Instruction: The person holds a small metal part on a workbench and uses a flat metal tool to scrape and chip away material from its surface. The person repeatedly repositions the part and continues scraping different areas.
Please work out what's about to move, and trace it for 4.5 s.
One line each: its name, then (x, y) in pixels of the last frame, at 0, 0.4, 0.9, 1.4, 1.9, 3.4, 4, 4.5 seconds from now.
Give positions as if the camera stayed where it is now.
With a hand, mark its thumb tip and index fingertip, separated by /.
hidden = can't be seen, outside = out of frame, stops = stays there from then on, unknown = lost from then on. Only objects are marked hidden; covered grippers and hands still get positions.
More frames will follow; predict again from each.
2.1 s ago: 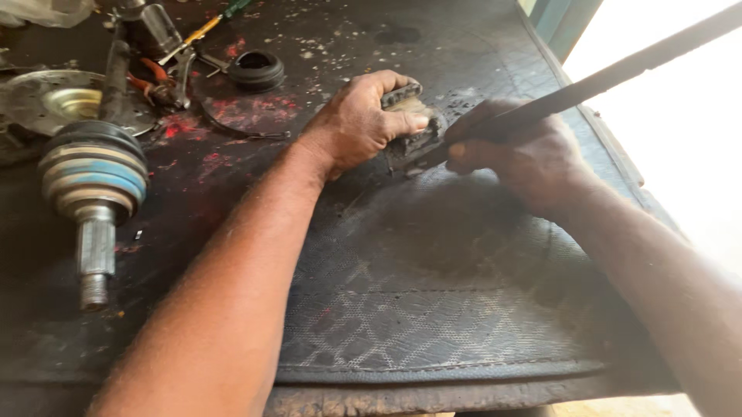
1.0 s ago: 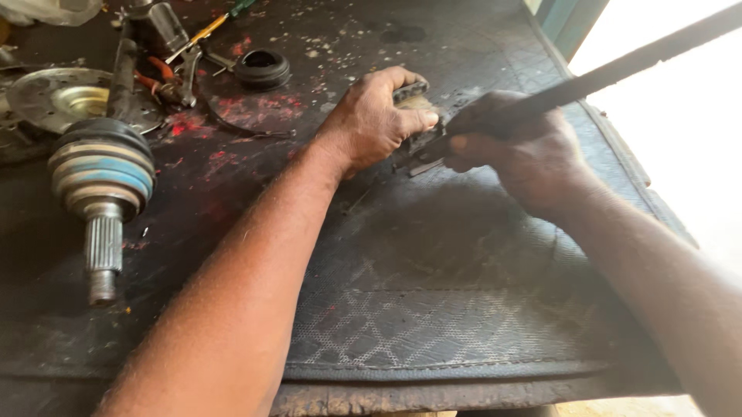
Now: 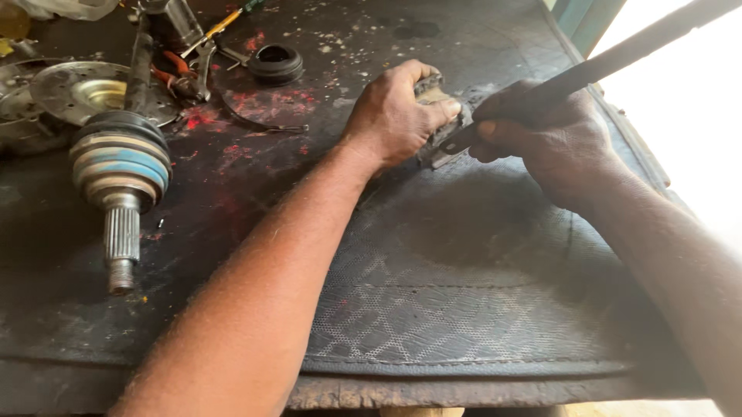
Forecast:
long flat metal blade: (570, 81) (573, 76) (568, 79) (576, 75) (560, 80) (560, 87) (569, 84) (554, 83)
right hand: (476, 135)/(469, 118) (478, 128)/(473, 112) (469, 137)/(463, 122) (469, 130)/(464, 117) (470, 134)/(463, 120) (486, 110)/(482, 113) (480, 118)/(479, 120) (475, 129)/(475, 132)

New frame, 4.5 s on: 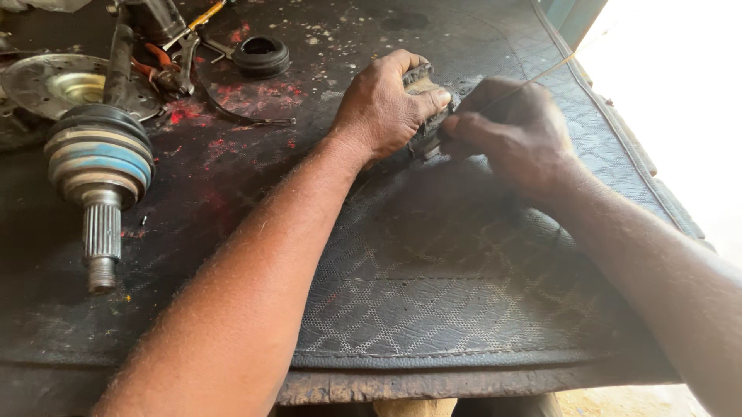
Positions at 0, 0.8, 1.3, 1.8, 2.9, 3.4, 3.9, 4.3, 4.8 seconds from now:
long flat metal blade: (543, 73) (547, 70) (546, 75) (527, 82) (523, 81) (534, 75) (533, 80) (529, 76) (535, 76)
right hand: (465, 121)/(465, 124) (461, 120)/(467, 127) (465, 117)/(472, 123) (455, 123)/(464, 126) (457, 122)/(463, 129) (458, 121)/(463, 128) (461, 119)/(466, 130) (456, 115)/(467, 124) (451, 117)/(466, 122)

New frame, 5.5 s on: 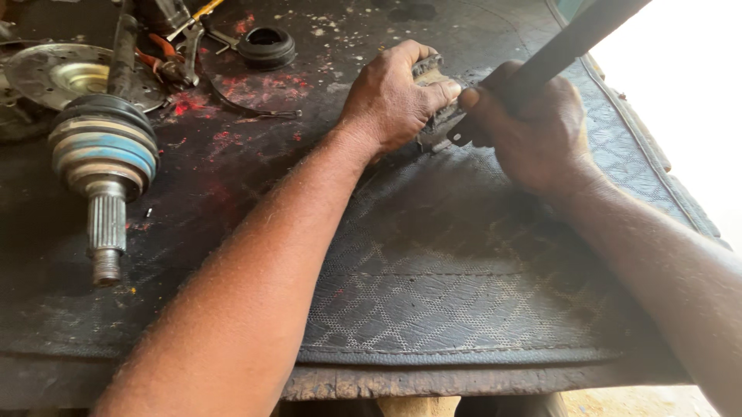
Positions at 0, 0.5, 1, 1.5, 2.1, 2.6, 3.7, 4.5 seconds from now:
right hand: (468, 94)/(480, 103) (465, 104)/(466, 101) (482, 108)/(483, 108) (474, 103)/(478, 100) (469, 115)/(470, 113) (468, 112)/(469, 107) (467, 111)/(470, 108) (476, 105)/(488, 98)

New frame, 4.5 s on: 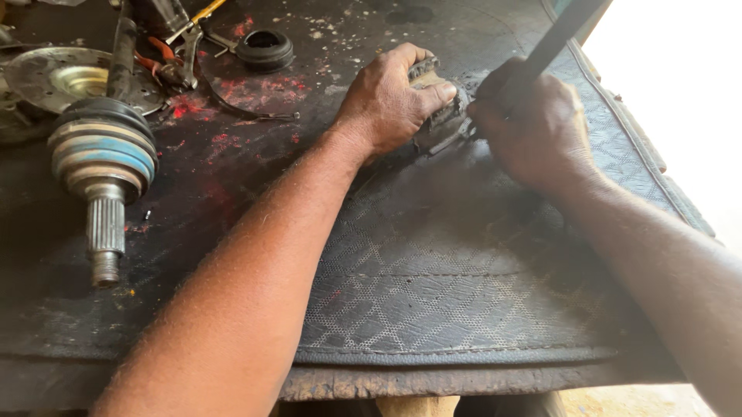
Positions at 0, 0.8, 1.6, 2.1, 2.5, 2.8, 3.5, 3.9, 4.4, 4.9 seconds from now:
long flat metal blade: (540, 60) (647, 25) (641, 41) (639, 44) (620, 49) (638, 40) (642, 42) (583, 44) (602, 41) (618, 37)
left hand: (455, 91)/(428, 59) (456, 87)/(437, 74) (453, 124)/(433, 76) stops
right hand: (473, 107)/(485, 100) (525, 71)/(519, 67) (511, 95)/(510, 84) (517, 90)/(514, 83) (501, 124)/(499, 110) (517, 84)/(513, 75) (519, 88)/(515, 80) (497, 113)/(495, 102) (501, 98)/(497, 91) (511, 88)/(506, 80)

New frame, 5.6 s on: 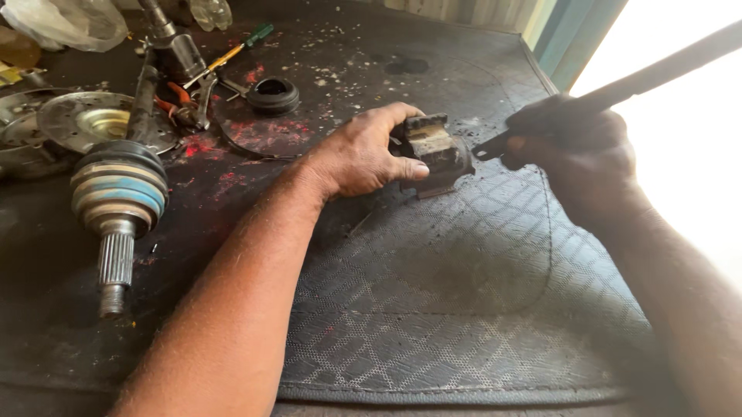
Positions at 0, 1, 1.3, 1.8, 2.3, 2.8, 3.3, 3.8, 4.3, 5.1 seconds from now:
small grimy metal part: (434, 154) (440, 150) (450, 149) (452, 151) (452, 147) (453, 150) (450, 150) (442, 139) (437, 141) (399, 171)
long flat metal blade: (605, 96) (566, 89) (566, 93) (564, 100) (542, 108) (542, 110) (574, 102) (609, 94) (613, 83) (613, 171)
left hand: (425, 175)/(421, 116) (425, 155)/(429, 89) (437, 151)/(443, 85) (433, 152)/(443, 89) (437, 149)/(445, 86) (444, 148)/(446, 88) (446, 148)/(447, 88) (438, 139)/(438, 81) (432, 135)/(440, 91) (404, 184)/(396, 132)
right hand: (525, 143)/(519, 128) (480, 136)/(497, 144) (487, 133)/(502, 139) (480, 139)/(488, 147) (479, 152)/(492, 155) (489, 138)/(503, 138) (477, 135)/(493, 141) (529, 105)/(535, 109) (526, 109)/(539, 116) (511, 118)/(506, 111)

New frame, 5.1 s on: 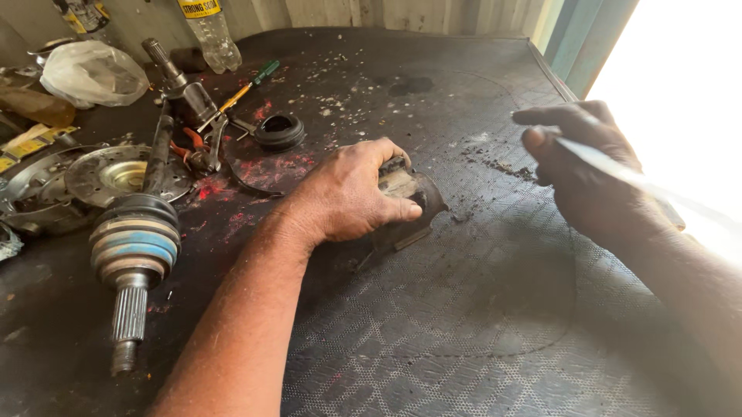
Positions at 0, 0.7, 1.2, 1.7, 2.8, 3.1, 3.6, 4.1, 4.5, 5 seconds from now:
small grimy metal part: (408, 199) (404, 191) (413, 170) (413, 184) (424, 174) (431, 179) (433, 177) (425, 175) (411, 172) (423, 184)
long flat metal blade: (643, 185) (496, 238) (565, 263) (543, 285) (549, 249) (544, 249) (545, 251) (535, 260) (519, 259) (541, 269)
left hand: (413, 214)/(403, 159) (406, 217)/(413, 143) (412, 195)/(418, 133) (417, 215)/(399, 136) (422, 208)/(420, 145) (429, 206)/(429, 150) (435, 209)/(439, 150) (431, 203)/(431, 147) (425, 200)/(419, 141) (437, 208)/(425, 153)
right hand: (522, 136)/(517, 127) (535, 151)/(505, 126) (506, 176)/(503, 141) (483, 225)/(497, 184) (489, 181)/(487, 157) (473, 177)/(463, 133) (472, 175)/(462, 135) (467, 180)/(459, 139) (459, 184)/(450, 144) (460, 185)/(461, 156)

